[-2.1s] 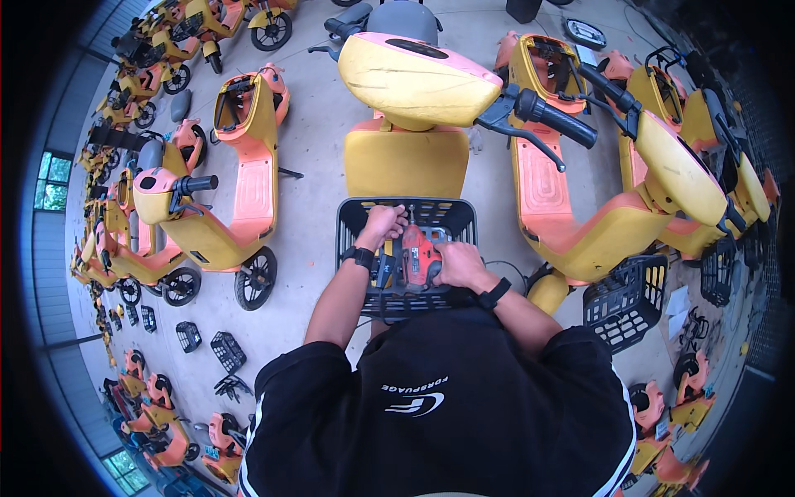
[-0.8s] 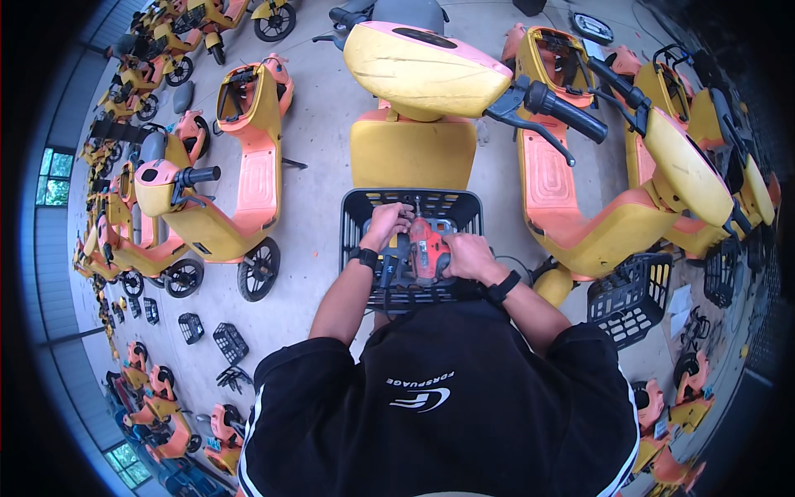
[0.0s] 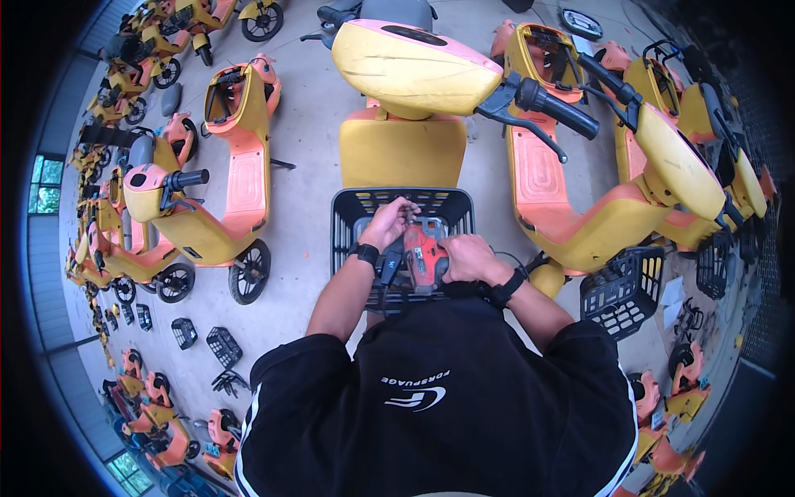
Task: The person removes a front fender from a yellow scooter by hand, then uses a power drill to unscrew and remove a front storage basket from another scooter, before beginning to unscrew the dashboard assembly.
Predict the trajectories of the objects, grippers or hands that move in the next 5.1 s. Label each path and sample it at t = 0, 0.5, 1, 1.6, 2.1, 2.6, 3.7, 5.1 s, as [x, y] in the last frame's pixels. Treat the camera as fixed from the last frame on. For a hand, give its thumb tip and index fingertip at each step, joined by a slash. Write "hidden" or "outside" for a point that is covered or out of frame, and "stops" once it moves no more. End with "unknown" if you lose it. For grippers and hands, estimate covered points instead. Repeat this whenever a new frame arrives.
red and black cordless drill: [422, 256] [419, 267] [426, 259] [411, 264] [405, 259] [406, 257] [403, 262] [410, 271]
left hand: [410, 197]/[415, 202] [293, 267]/[304, 263] [360, 379]/[369, 374] [370, 273]/[375, 266] [409, 260]/[397, 253] [410, 261]/[402, 253] [390, 237]/[385, 234] [389, 239]/[387, 249]
right hand: [452, 275]/[451, 253] [448, 281]/[447, 261] [448, 270]/[446, 248] [434, 280]/[435, 257] [422, 279]/[429, 256] [423, 280]/[429, 258] [424, 285]/[428, 260] [434, 288]/[439, 267]

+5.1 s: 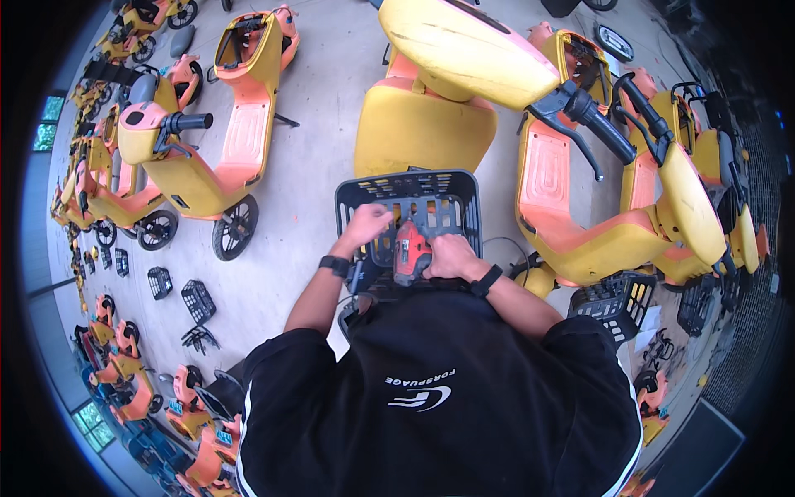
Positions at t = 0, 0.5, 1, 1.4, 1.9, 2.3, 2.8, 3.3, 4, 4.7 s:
red and black cordless drill: [410, 251] [417, 231] [418, 244] [416, 238] [416, 239] [410, 234] [416, 232] [415, 233] [414, 226] [424, 235]
left hand: [394, 214]/[390, 224] [345, 351]/[334, 356] [357, 275]/[358, 262] [349, 261]/[354, 257] [348, 248]/[347, 256] [341, 240]/[338, 251] [347, 234]/[346, 243] [347, 235]/[346, 243] [349, 234]/[348, 242] [363, 234]/[363, 237]
right hand: [432, 274]/[439, 252] [432, 256]/[441, 237] [438, 264]/[446, 242] [434, 261]/[442, 238] [434, 263]/[443, 240] [427, 258]/[438, 240] [432, 256]/[445, 237] [433, 257]/[443, 233] [426, 253]/[439, 231] [441, 256]/[448, 226]

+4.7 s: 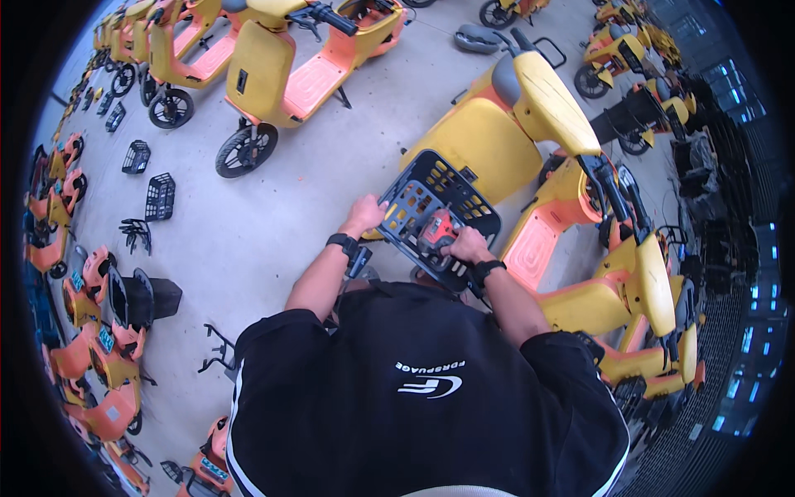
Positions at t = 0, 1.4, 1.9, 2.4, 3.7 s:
red and black cordless drill: [436, 232] [346, 222] [291, 269] [375, 228] [443, 235]
black plastic scooter basket: [435, 220] [315, 247] [282, 297] [284, 329] [306, 335]
left hand: [389, 204]/[383, 209] [270, 312]/[266, 308] [274, 377]/[272, 375] [287, 389]/[293, 389] [321, 388]/[321, 386]
right hand: [444, 254]/[456, 236] [362, 254]/[345, 234] [318, 286]/[295, 280] [386, 239]/[380, 239] [445, 241]/[447, 243]

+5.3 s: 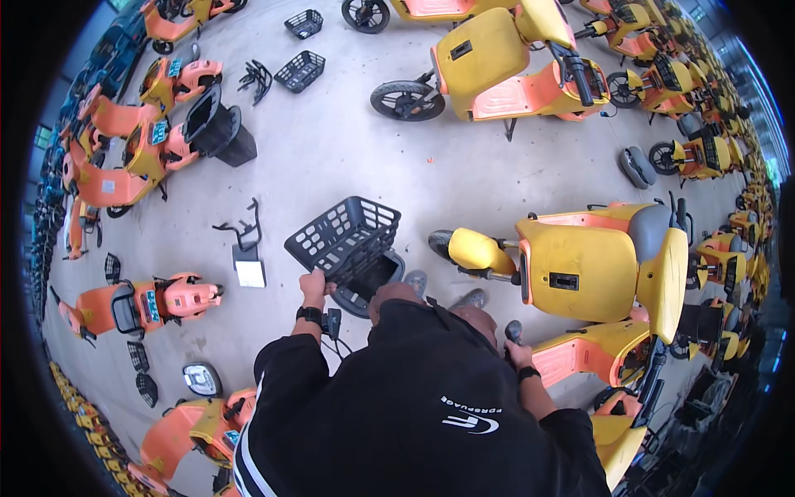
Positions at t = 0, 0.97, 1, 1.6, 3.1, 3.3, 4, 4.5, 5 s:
red and black cordless drill: [513, 333] [497, 359] [501, 355] [616, 264] [597, 265] [608, 268] [613, 278] [616, 302] [621, 312]
black plastic scooter basket: [347, 242] [410, 222] stops
left hand: [320, 267]/[326, 272] [376, 240]/[373, 240] [385, 240]/[383, 240] [617, 271]/[613, 252] [597, 269]/[597, 250] [606, 274]/[606, 254] [615, 287]/[611, 262] [630, 308]/[618, 293] [640, 315]/[621, 309]
right hand: [506, 342]/[507, 348] [488, 372]/[498, 371] [492, 370]/[505, 366] [596, 281]/[613, 282] [656, 334]/[669, 334] [659, 332]/[671, 328] [619, 320]/[637, 313] [590, 323]/[610, 312] [602, 316]/[612, 308]

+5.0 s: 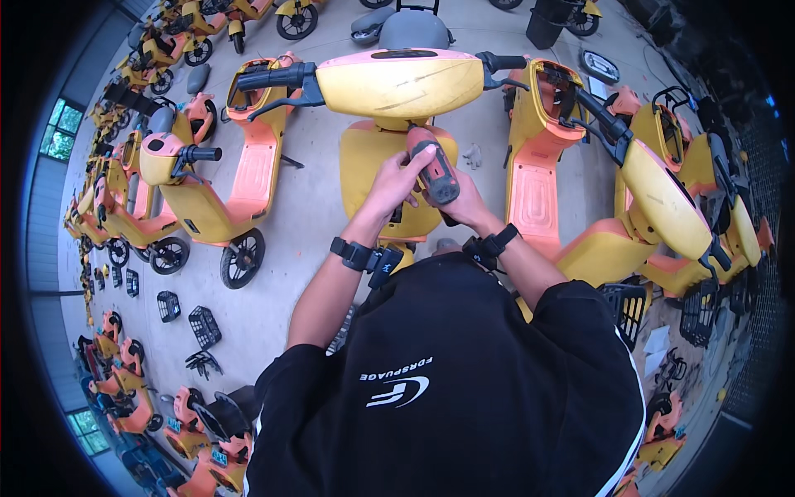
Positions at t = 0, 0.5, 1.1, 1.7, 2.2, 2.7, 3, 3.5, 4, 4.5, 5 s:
red and black cordless drill: [432, 168] [437, 164] [443, 158] [444, 162] [469, 168] [465, 172] [452, 158] [455, 162] [456, 159] [463, 162] [458, 158]
left hand: [433, 151]/[431, 164] [438, 146]/[434, 159] [397, 142]/[407, 147] [394, 134]/[409, 137] [403, 122]/[424, 119] stops
right hand: [428, 197]/[429, 173] [428, 195]/[430, 179] [428, 186]/[429, 180] [423, 181]/[420, 177] [458, 200]/[450, 186] [455, 207]/[454, 192] [444, 190]/[440, 174] [444, 191]/[441, 177] [442, 186]/[442, 179] [450, 189]/[448, 178] [443, 184]/[443, 174]

